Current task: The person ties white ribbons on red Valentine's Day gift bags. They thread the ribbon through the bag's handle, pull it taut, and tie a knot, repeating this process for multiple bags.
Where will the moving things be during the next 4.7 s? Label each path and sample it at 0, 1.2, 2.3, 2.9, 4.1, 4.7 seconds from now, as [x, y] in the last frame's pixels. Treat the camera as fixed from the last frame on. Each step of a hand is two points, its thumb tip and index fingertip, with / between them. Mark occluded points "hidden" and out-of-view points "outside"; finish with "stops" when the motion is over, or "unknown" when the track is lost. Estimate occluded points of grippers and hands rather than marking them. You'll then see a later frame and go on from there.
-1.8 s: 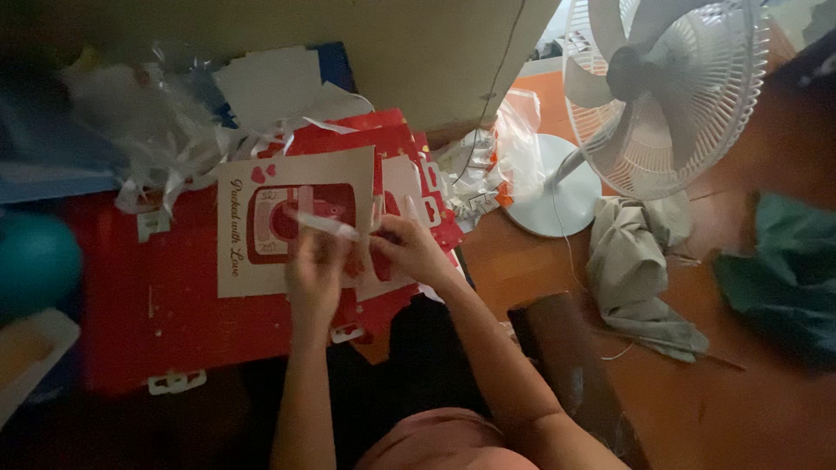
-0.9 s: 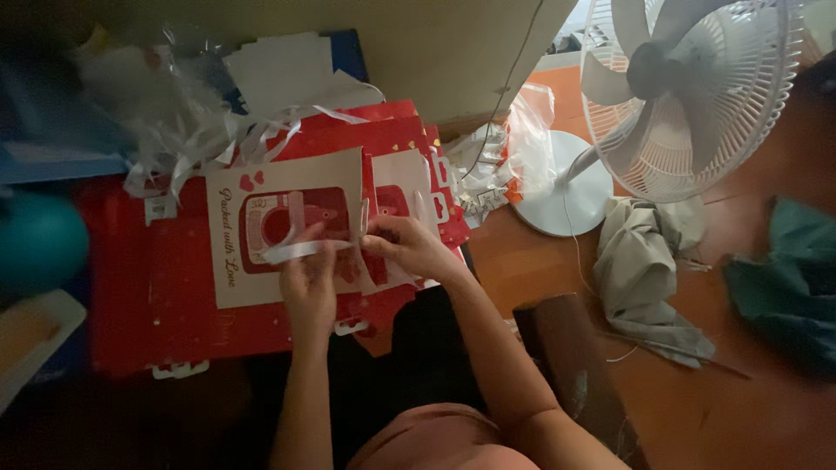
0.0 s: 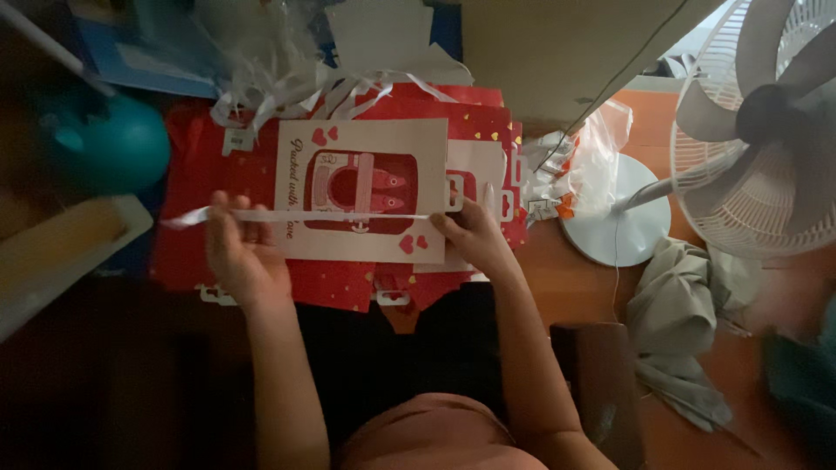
cream and red Packed with Love gift bag: [362, 191] [359, 193] [356, 217] stops
white ribbon: [294, 215] [384, 263] [378, 276] [384, 246] [395, 195] [409, 208]
left hand: [216, 212]/[221, 198] [415, 180]/[411, 186] [408, 196]/[408, 215] [402, 198]/[407, 216] [356, 186]/[378, 216] [390, 201]/[396, 190]
right hand: [434, 216]/[432, 208] [436, 223]/[436, 176] [439, 192]/[435, 185] [448, 186]/[439, 176] [484, 168]/[470, 172] [495, 170]/[487, 164]

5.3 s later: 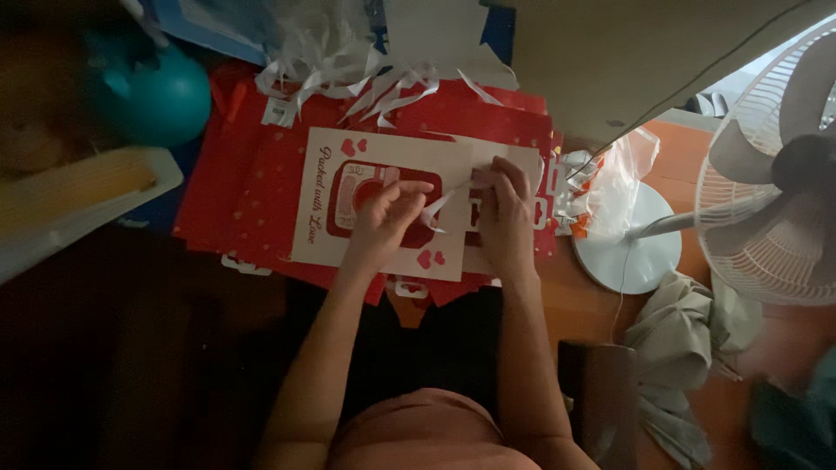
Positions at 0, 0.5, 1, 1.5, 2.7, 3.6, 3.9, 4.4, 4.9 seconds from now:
cream and red Packed with Love gift bag: [384, 202] [384, 202] [383, 201] [383, 200] [359, 196] [358, 166] [362, 230] stops
white ribbon: [438, 206] [438, 210] [443, 213] [451, 210] [418, 191] hidden hidden hidden hidden
white ribbon: hidden hidden hidden hidden hidden hidden hidden [397, 103] [508, 159]
left hand: [422, 196]/[431, 193] [425, 198]/[433, 196] [428, 201]/[435, 196] [449, 222]/[445, 202] [400, 227]/[405, 179] [393, 243]/[394, 223] [429, 240]/[435, 196] [462, 232]/[441, 189] [453, 244]/[436, 196]
right hand: [491, 190]/[481, 172] [487, 181]/[492, 177] [486, 181]/[488, 178] [511, 171]/[514, 172] [419, 243]/[419, 217] [467, 202]/[463, 213] [484, 205]/[489, 214] [395, 119]/[389, 104] [502, 171]/[500, 156]

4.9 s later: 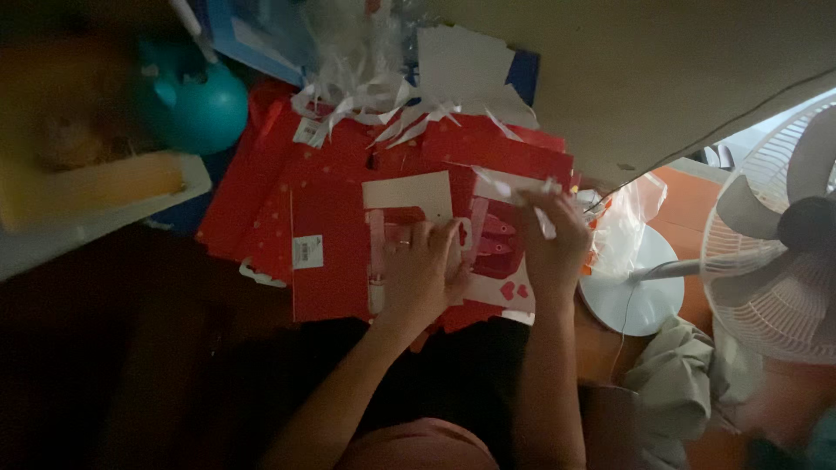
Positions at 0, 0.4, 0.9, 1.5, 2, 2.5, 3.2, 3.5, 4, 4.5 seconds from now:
cream and red Packed with Love gift bag: [374, 248] [369, 248] [373, 248] [374, 242] [371, 241] [383, 228] [409, 214] stops
white ribbon: [525, 193] [479, 226] [480, 233] [531, 251] [506, 261] [540, 241] [546, 242] [541, 249] [542, 247] [528, 249]
left hand: [463, 270]/[450, 222] [462, 266]/[450, 219] [467, 271]/[457, 224] [447, 239]/[448, 242] [471, 271]/[418, 203] [458, 271]/[445, 222] [445, 255]/[443, 253] [442, 256]/[447, 240] [445, 259]/[450, 250] [428, 238]/[433, 238]
right hand: [518, 204]/[518, 190] [514, 229]/[519, 210] [472, 163]/[474, 159] [469, 265]/[461, 250] [521, 254]/[516, 250] [476, 249]/[479, 236] [471, 252]/[475, 246] [457, 261]/[459, 252] [458, 265]/[462, 259] [460, 269]/[463, 256]

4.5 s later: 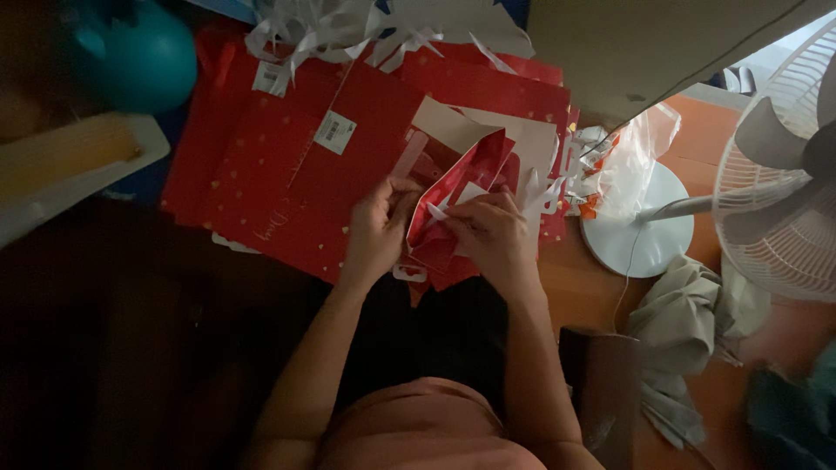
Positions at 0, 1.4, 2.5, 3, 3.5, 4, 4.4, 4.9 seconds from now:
cream and red Packed with Love gift bag: [395, 170] [396, 168] [395, 166] [394, 165] [393, 167] [396, 166] [393, 169] [398, 187]
white ribbon: [522, 198] [428, 206] [411, 189] [404, 184] [379, 199] [392, 199] [396, 200] [326, 178]
left hand: [416, 193]/[421, 193] [403, 184]/[405, 183] [383, 176]/[367, 150] [447, 220]/[452, 200] [421, 202]/[419, 181] [402, 191]/[392, 171] [408, 194]/[390, 173] [250, 145]/[203, 122]
right hand: [451, 224]/[454, 210] [467, 204]/[458, 208] [471, 216]/[473, 208] [465, 224]/[463, 208] [453, 228]/[454, 212] [465, 226]/[460, 212] [459, 216]/[469, 208] [475, 220]/[483, 216]

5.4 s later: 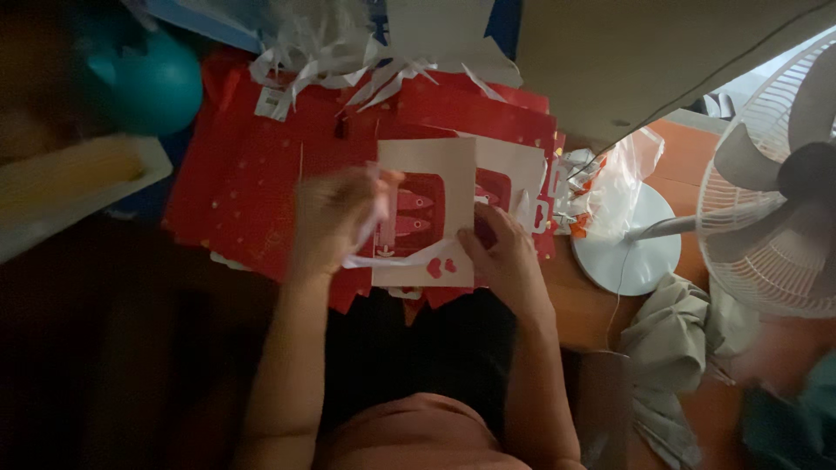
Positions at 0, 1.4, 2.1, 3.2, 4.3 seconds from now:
white ribbon: [366, 248] [407, 275] [417, 261] [412, 244] [428, 212]
left hand: [372, 175]/[391, 181] [441, 200]/[430, 229] [442, 207]/[433, 233] [413, 195]/[440, 207] [413, 197]/[428, 214]
right hand: [465, 231]/[472, 210] [456, 211]/[455, 196] [460, 208]/[456, 190] [463, 211]/[459, 195] [514, 184]/[507, 185]

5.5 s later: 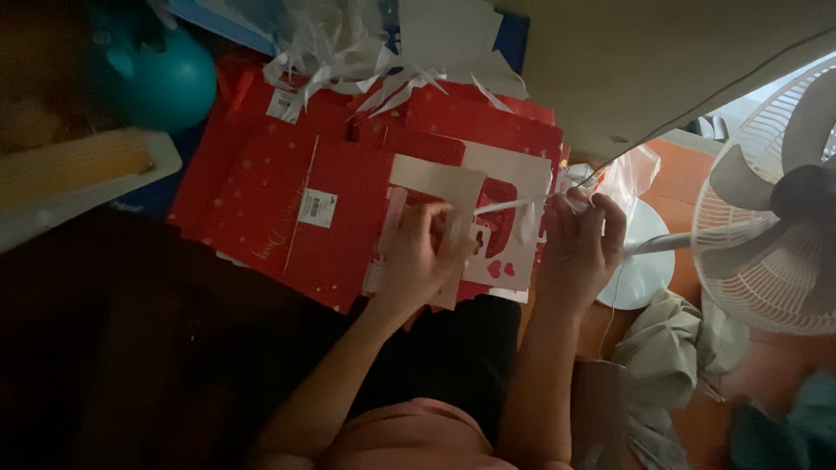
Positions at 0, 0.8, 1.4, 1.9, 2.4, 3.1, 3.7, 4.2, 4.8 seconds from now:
cream and red Packed with Love gift bag: [385, 222] [380, 220] [430, 221] [441, 215] [454, 193] [468, 198] stops
red gift bag with gold hearts: [277, 202] [277, 202] [277, 202] [277, 202] [311, 187] [308, 191] [336, 202] [321, 197] [330, 194]
white ribbon: hidden hidden hidden hidden hidden hidden hidden [412, 87] [454, 121]
left hand: [474, 245]/[450, 214] [444, 239]/[452, 191] [502, 230]/[498, 186] [385, 263]/[379, 231] [349, 262]/[351, 218] [381, 260]/[365, 216] [432, 234]/[411, 190] [439, 231]/[420, 191] [435, 238]/[414, 195]
right hand: [603, 211]/[599, 198] [437, 242]/[425, 219] [549, 222]/[581, 178] [398, 273]/[401, 207] [422, 237]/[439, 186] [425, 240]/[432, 215] [439, 175]/[439, 171] [375, 112]/[382, 111] [640, 57]/[636, 21]

